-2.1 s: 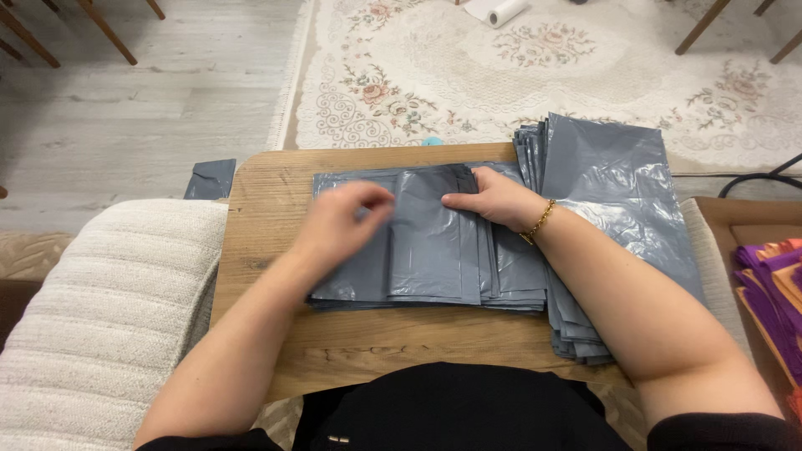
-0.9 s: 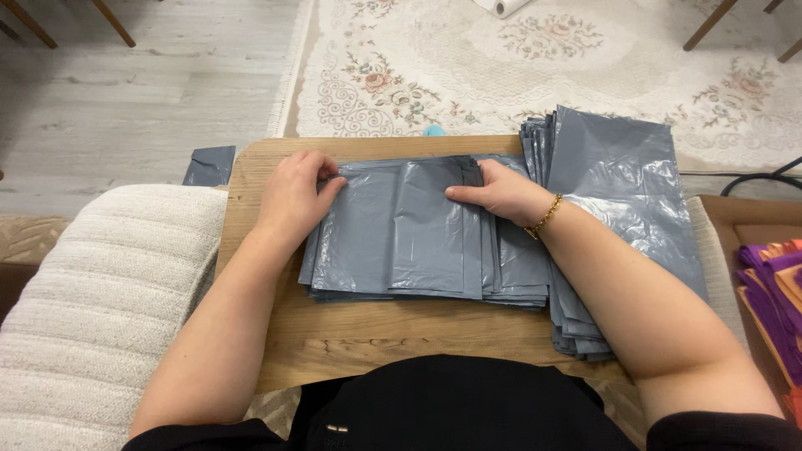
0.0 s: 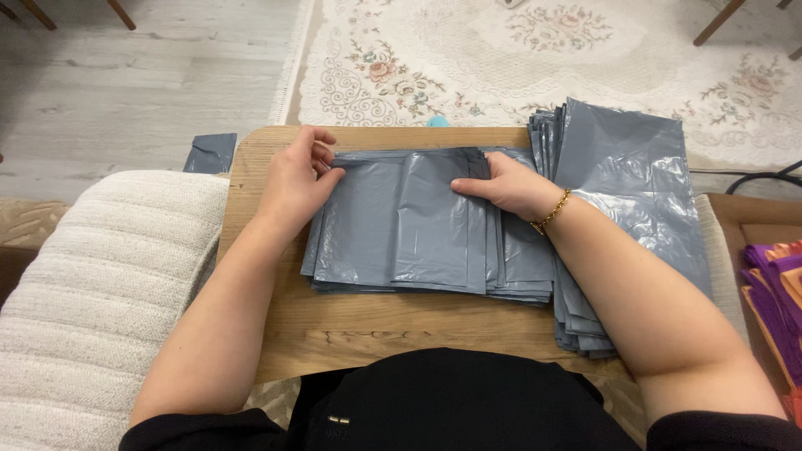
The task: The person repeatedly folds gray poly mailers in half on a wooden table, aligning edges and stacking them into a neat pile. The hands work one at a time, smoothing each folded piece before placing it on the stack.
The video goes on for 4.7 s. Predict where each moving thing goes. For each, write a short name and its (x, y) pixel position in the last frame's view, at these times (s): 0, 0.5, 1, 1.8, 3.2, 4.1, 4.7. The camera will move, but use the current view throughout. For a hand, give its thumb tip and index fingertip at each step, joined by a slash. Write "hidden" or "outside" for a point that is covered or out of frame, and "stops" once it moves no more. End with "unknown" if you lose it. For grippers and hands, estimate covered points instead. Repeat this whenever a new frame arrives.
gray poly mailer: (361, 222) (360, 220) (379, 221) (436, 222) hidden hidden hidden
gray poly mailer: hidden hidden (334, 256) (334, 256) (413, 218) (442, 221) (440, 221)
gray poly mailer: hidden hidden hidden hidden (343, 182) (343, 182) (356, 220)
left hand: (340, 173)/(331, 148) (362, 184)/(335, 158) (390, 198)/(394, 195) (347, 173)/(332, 155) (421, 213)/(425, 205) (355, 173)/(354, 159) (331, 160)/(323, 156)
right hand: (456, 186)/(458, 174) (455, 186)/(459, 176) (459, 184)/(457, 176) (456, 188)/(464, 176) (463, 158)/(463, 174) (458, 180)/(458, 180) (457, 180)/(457, 178)

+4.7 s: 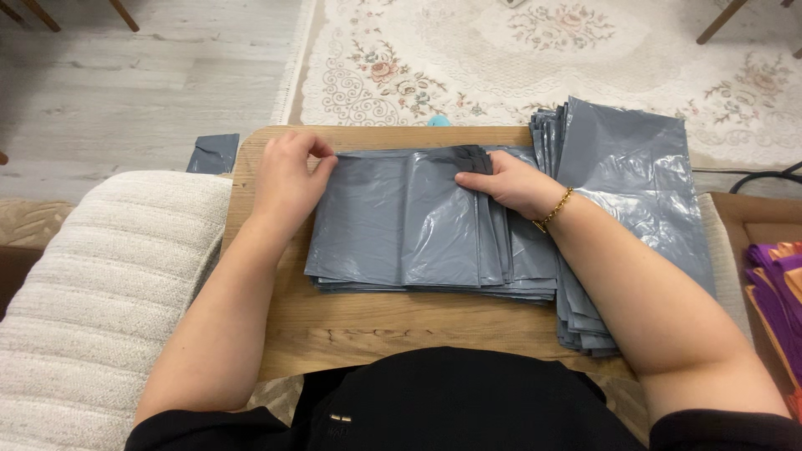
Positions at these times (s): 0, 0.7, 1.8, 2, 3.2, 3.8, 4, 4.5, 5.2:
gray poly mailer: (358, 219) (451, 223) (450, 218) (449, 218) hidden hidden hidden hidden hidden
gray poly mailer: hidden (360, 194) (364, 218) (363, 218) (448, 210) (449, 217) (450, 217) (449, 217) hidden
gray poly mailer: hidden hidden hidden hidden (362, 204) (363, 220) (365, 219) (365, 215) (446, 207)
left hand: (333, 159)/(325, 155) (438, 233)/(454, 203) (345, 173)/(334, 157) (346, 170)/(339, 156) (456, 272)/(466, 249) (349, 171)/(341, 160) (346, 162)/(338, 156) (355, 206)/(337, 199) (462, 273)/(475, 229)
right hand: (459, 179)/(459, 177) (472, 148)/(458, 169) (460, 177)/(465, 175) (460, 177)/(466, 176) (459, 186)/(453, 181) (460, 183)/(461, 180) (460, 183)/(459, 180) (459, 182)/(460, 177) (480, 142)/(456, 167)

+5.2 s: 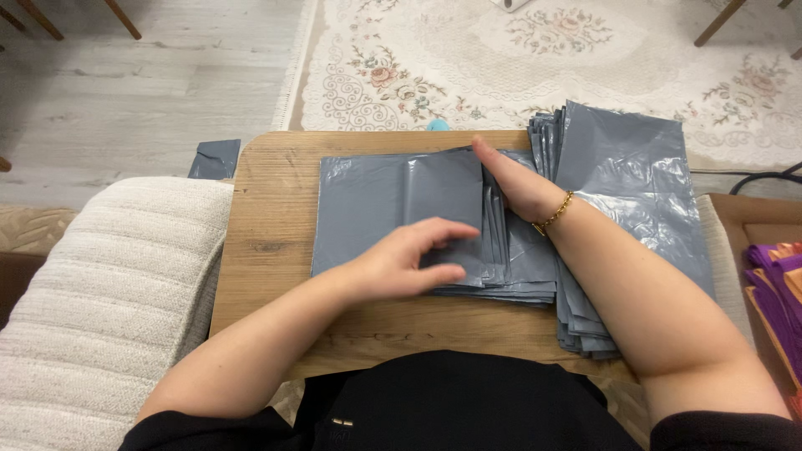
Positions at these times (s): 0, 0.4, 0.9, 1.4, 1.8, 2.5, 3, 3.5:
gray poly mailer: (361, 210) (361, 210) (361, 210) (361, 218) (362, 217) (366, 215) (441, 210) (441, 215)
left hand: (460, 277)/(474, 233) (485, 339)/(509, 307) (349, 174)/(339, 153) (336, 164)/(335, 159) (338, 154)/(334, 152) (361, 226)/(341, 200) (434, 293)/(462, 245) (408, 215)/(416, 201)
right hand: (478, 146)/(455, 171) (463, 168)/(457, 179) (468, 152)/(475, 175) (468, 154)/(473, 177) (468, 155)/(475, 177) (458, 186)/(453, 186) (476, 144)/(456, 168) (462, 169)/(459, 180)

